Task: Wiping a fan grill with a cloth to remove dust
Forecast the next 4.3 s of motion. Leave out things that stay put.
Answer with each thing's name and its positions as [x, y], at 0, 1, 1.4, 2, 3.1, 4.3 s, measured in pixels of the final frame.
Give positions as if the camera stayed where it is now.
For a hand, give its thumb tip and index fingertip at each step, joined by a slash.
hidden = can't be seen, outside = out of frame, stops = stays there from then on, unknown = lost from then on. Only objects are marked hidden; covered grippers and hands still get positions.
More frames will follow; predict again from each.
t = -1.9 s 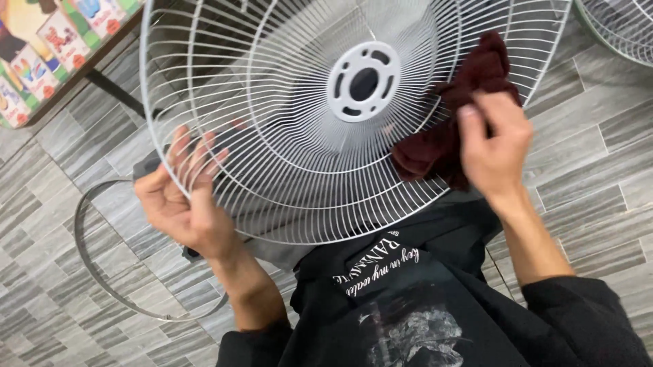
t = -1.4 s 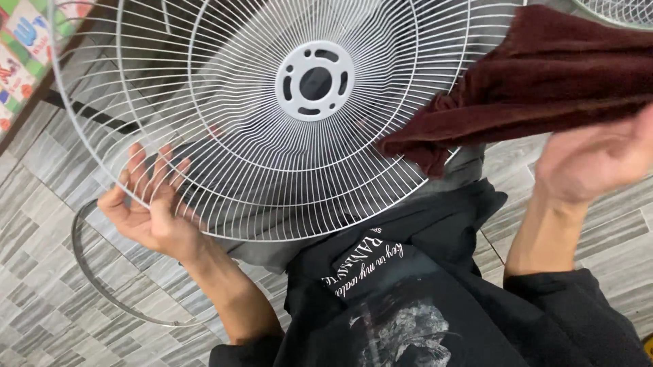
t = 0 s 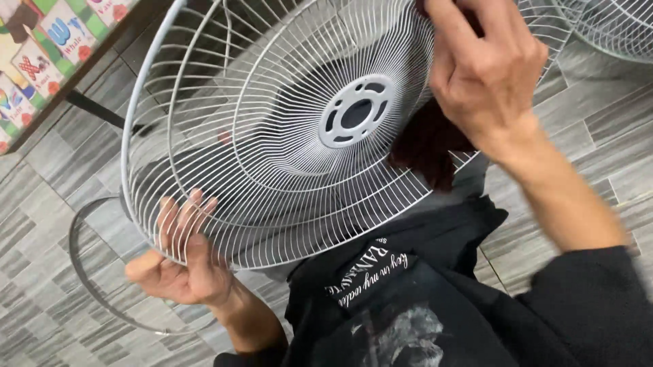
white wire fan grill: [342, 107] [325, 102] [309, 108] [296, 114] [278, 121] [258, 134]
dark maroon cloth: [431, 138] [447, 95] [511, 80] [358, 135] [334, 152] [320, 150]
left hand: [193, 233]/[165, 247] [190, 205]/[162, 203] [169, 185]/[157, 177] [160, 143]/[138, 142] [178, 178]/[134, 143] [182, 163]/[137, 130]
right hand: [450, 27]/[425, 0] [464, 91]/[467, 36] [559, 63]/[547, 5] [292, 193]/[268, 176] [265, 185]/[240, 163] [266, 169]/[237, 155]

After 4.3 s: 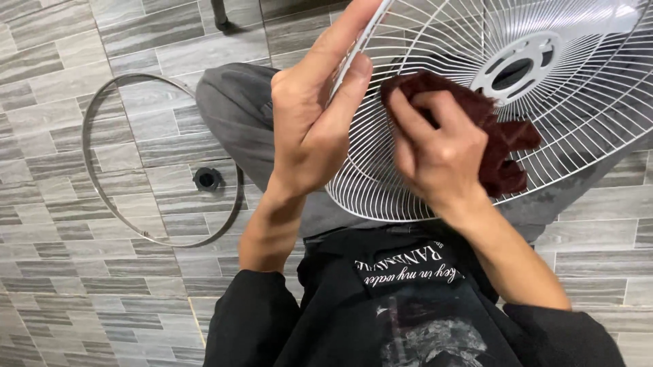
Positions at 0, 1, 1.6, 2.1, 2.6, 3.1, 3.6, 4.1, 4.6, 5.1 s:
white wire fan grill: [507, 73] [540, 78] [544, 77] [527, 76] [550, 72] [561, 68] [561, 70] [568, 80] [578, 61] [581, 87]
dark maroon cloth: [480, 127] [485, 144] [473, 144] [483, 134] [472, 139] [505, 144] [484, 132] [489, 139] [499, 118] [602, 118]
left hand: [371, 66]/[375, 1] [377, 68]/outside [376, 66]/outside [370, 66]/outside [375, 67]/outside [381, 67]/outside [377, 66]/outside [384, 79]/[399, 5] [373, 58]/outside outside
right hand: [396, 121]/[388, 91] [393, 122]/[402, 84] [365, 123]/[370, 83] [398, 113]/[401, 69] [367, 117]/[377, 64] [414, 108]/[417, 63] [376, 112]/[379, 70] [387, 107]/[400, 64] [388, 112]/[411, 58] [498, 151]/[507, 115]

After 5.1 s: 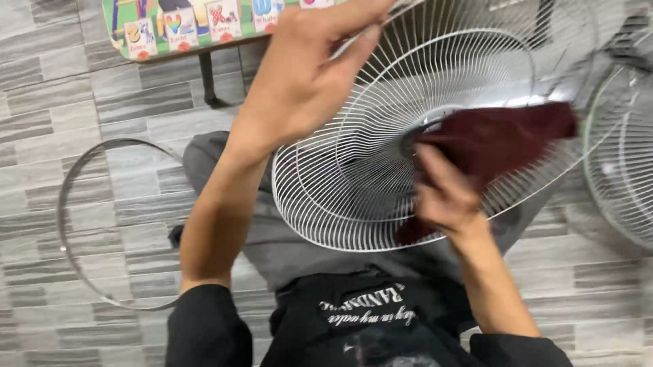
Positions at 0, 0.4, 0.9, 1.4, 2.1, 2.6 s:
white wire fan grill: [434, 112] [465, 105] [483, 119] [487, 112] [477, 122] [439, 122]
dark maroon cloth: [490, 148] [426, 102] [430, 116] [431, 119] [418, 117] [409, 134]
left hand: [371, 28]/[394, 5] [403, 10]/outside [390, 35]/outside [377, 56]/outside [348, 85]/[370, 42] [323, 90]/[331, 57]
right hand: [427, 177]/[426, 148] [353, 117]/[387, 60] [350, 128]/[376, 78] [351, 126]/[377, 68] [337, 129]/[361, 80] [335, 138]/[362, 96]

